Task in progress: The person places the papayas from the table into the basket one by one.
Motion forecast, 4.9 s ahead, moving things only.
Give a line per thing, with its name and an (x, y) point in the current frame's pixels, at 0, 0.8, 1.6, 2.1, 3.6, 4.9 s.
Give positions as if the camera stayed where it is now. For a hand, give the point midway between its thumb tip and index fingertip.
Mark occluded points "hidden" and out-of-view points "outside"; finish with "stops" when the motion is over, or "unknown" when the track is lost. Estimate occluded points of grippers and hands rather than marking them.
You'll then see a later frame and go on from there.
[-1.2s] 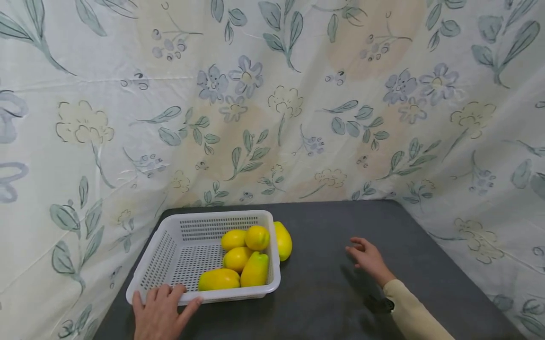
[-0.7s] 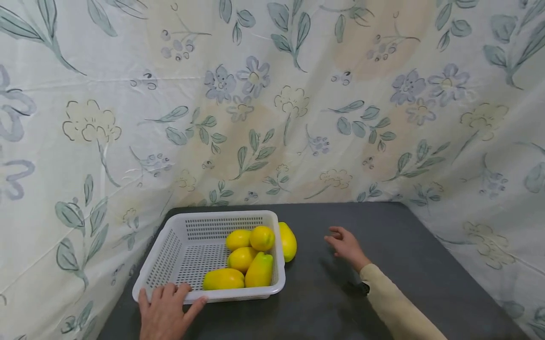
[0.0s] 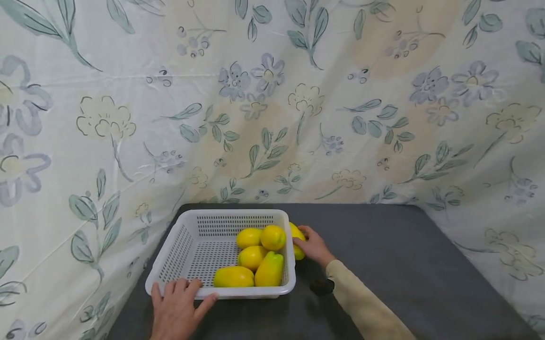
large yellow papaya: (296, 241) (298, 241) (335, 239) (334, 232) (249, 238) (237, 256)
right hand: (297, 235) (301, 235) (341, 234) (341, 227) (253, 233) (266, 233)

